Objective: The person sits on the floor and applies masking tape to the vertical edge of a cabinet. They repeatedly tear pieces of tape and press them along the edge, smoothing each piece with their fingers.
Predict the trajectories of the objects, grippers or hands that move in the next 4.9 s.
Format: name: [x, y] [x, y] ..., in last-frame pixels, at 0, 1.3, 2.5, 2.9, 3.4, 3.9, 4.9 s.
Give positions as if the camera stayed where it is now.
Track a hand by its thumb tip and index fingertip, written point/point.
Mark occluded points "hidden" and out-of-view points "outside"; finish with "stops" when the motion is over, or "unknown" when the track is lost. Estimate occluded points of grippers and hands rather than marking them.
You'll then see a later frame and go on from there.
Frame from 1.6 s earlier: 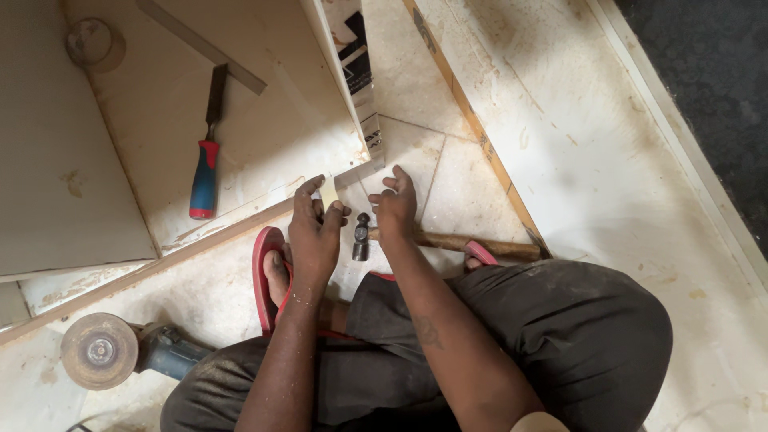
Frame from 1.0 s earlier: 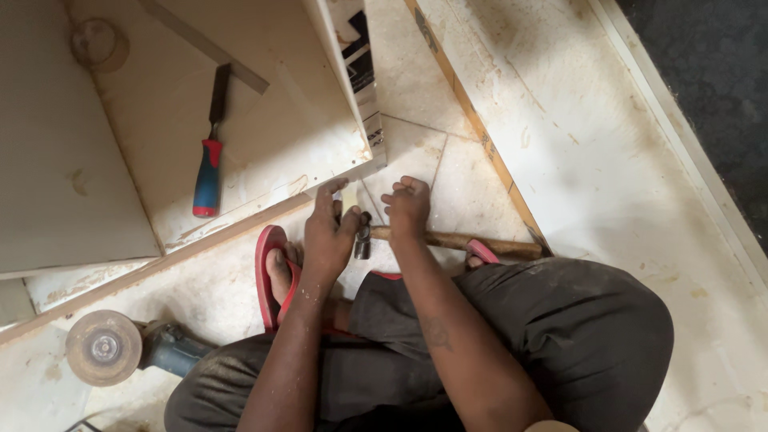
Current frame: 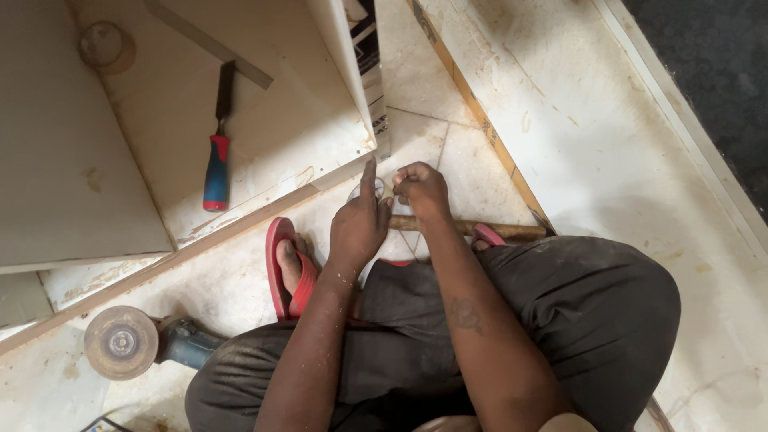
cream masking tape roll: [370, 197] [387, 197] hidden [326, 205] [325, 212] [336, 218] [339, 203]
left hand: [389, 203]/[366, 158] [404, 219]/[410, 186] [358, 189]/[359, 190] [349, 192]/[352, 192] [350, 194]/[351, 195] [360, 195]/[357, 187] [363, 181]/[360, 183]
right hand: [397, 180]/[399, 177] [391, 136]/[396, 120] [387, 158]/[389, 146] [388, 154]/[393, 147] [386, 159]/[402, 151] [375, 166]/[396, 153] [377, 169]/[393, 149]

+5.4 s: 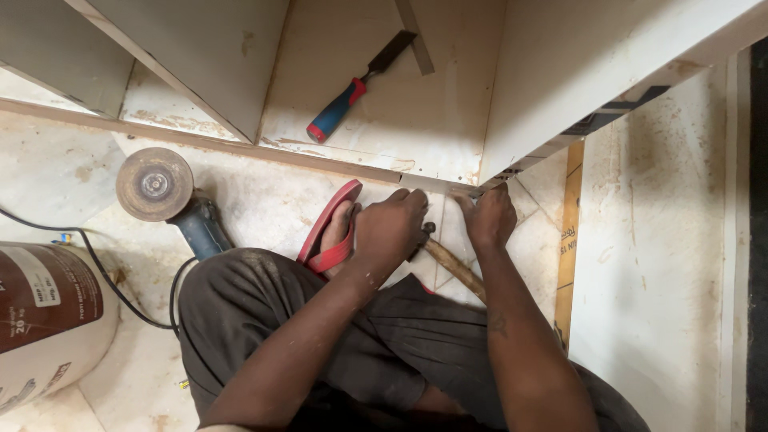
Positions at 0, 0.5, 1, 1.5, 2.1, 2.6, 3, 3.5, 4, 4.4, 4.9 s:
cream masking tape roll: [416, 211] [418, 219] [423, 216] [436, 231] [440, 230] [432, 232] [412, 232] [416, 229] [424, 227] [425, 226] hidden
left hand: [422, 211]/[414, 211] [427, 223]/[424, 216] [433, 223]/[436, 199] [444, 247]/[455, 217] [440, 245]/[448, 209] [455, 246]/[453, 202] [440, 243]/[440, 219] [428, 229]/[420, 222] [431, 228]/[424, 220] [442, 226]/[435, 220] [477, 202]/[469, 197]
right hand: [454, 198]/[492, 188] [457, 193]/[481, 194] [475, 197]/[488, 207] [441, 228]/[443, 227] [448, 214]/[445, 211] [461, 201]/[456, 201] [445, 215]/[443, 213] [444, 217]/[450, 200] [444, 221]/[451, 195] [459, 212]/[458, 203] [484, 192]/[482, 186]

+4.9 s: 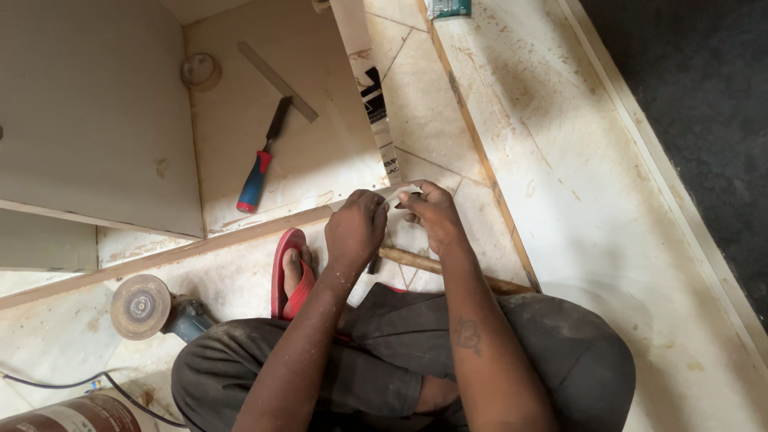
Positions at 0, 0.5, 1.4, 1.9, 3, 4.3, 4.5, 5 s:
cream masking tape roll: hidden hidden hidden hidden hidden [342, 177] [348, 164] [354, 155]
left hand: [385, 206]/[380, 205] [387, 188]/[379, 188] [390, 189]/[385, 186] [392, 187]/[387, 180] [393, 187]/[386, 187] [374, 177]/[373, 177] [376, 171]/[375, 169] [385, 168]/[386, 163]
right hand: [400, 194]/[399, 189] [405, 170]/[401, 165] [392, 156]/[398, 149] [411, 168]/[400, 151] [409, 175]/[394, 152] [411, 178]/[408, 170] [408, 182]/[410, 169] [402, 176]/[418, 171]

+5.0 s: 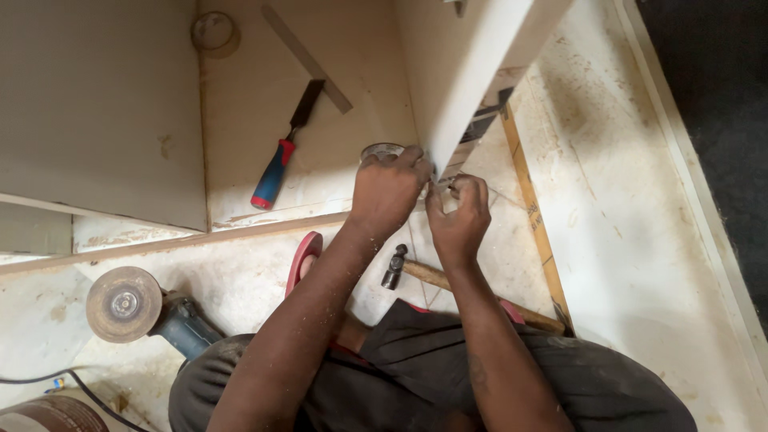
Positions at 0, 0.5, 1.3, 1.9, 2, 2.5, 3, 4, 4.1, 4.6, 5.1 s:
cream masking tape roll: [384, 158] [381, 148] [379, 169] [377, 184] [344, 179] [398, 180] [398, 177] [331, 223] [326, 224] [330, 224] [333, 226]
left hand: [417, 178]/[419, 172] [414, 176]/[410, 168] [419, 170]/[417, 164] [389, 177]/[385, 170] [352, 173]/[343, 163] [413, 198]/[375, 157] [408, 196]/[374, 155] [348, 231]/[312, 187] [346, 228]/[306, 183] [348, 231]/[312, 187] [350, 236]/[317, 189]
right hand: [432, 188]/[451, 186] [434, 189]/[454, 189] [429, 169]/[459, 176] [427, 168]/[468, 172] [426, 171]/[473, 170] [462, 217]/[471, 178] [446, 210]/[459, 167] [468, 208]/[445, 179] [467, 204]/[446, 173] [491, 226]/[453, 176] [491, 177]/[465, 105]

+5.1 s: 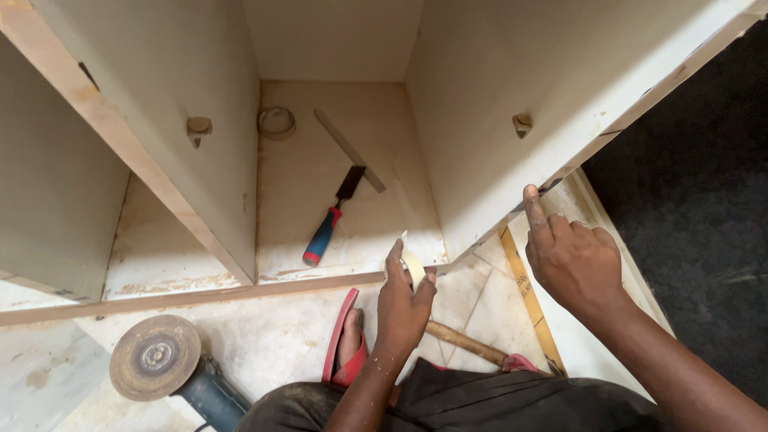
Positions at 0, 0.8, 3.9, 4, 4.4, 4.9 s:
cream masking tape roll: [413, 269] [412, 268] hidden hidden [434, 325] [420, 303]
right hand: [538, 233]/[532, 187] [513, 260]/[506, 228] unknown

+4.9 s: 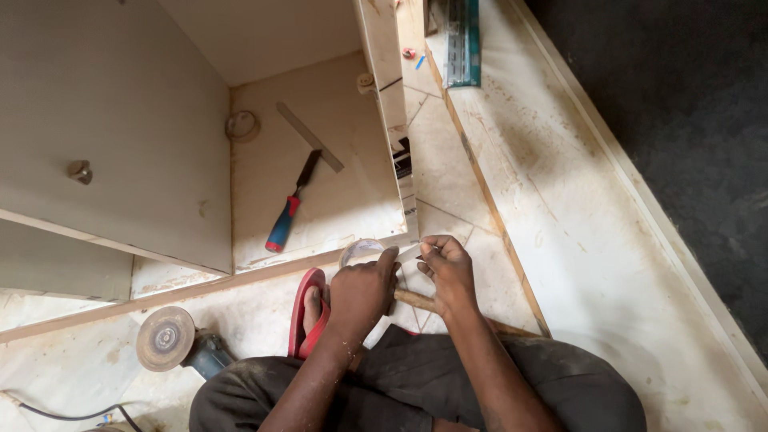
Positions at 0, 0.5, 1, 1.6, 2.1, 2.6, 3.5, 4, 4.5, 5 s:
cream masking tape roll: [364, 258] [367, 224] [369, 213] [371, 211] [372, 201] [371, 200] [379, 175] [382, 176] hidden hidden
left hand: [395, 268]/[391, 250] [402, 228]/[395, 226] [404, 219]/[395, 215] [406, 218]/[397, 213] [403, 212]/[396, 206] [401, 211]/[394, 209] [402, 197]/[399, 194] [402, 199]/[400, 192] [401, 194]/[402, 193] [408, 195]/[405, 184]
right hand: [422, 244]/[424, 240] [435, 210]/[433, 207] [435, 197]/[433, 191] [430, 202]/[431, 200] [437, 202]/[437, 200] [438, 201]/[436, 199] [425, 195]/[433, 166] [421, 195]/[424, 178] [407, 216]/[435, 194] [424, 202]/[446, 199]

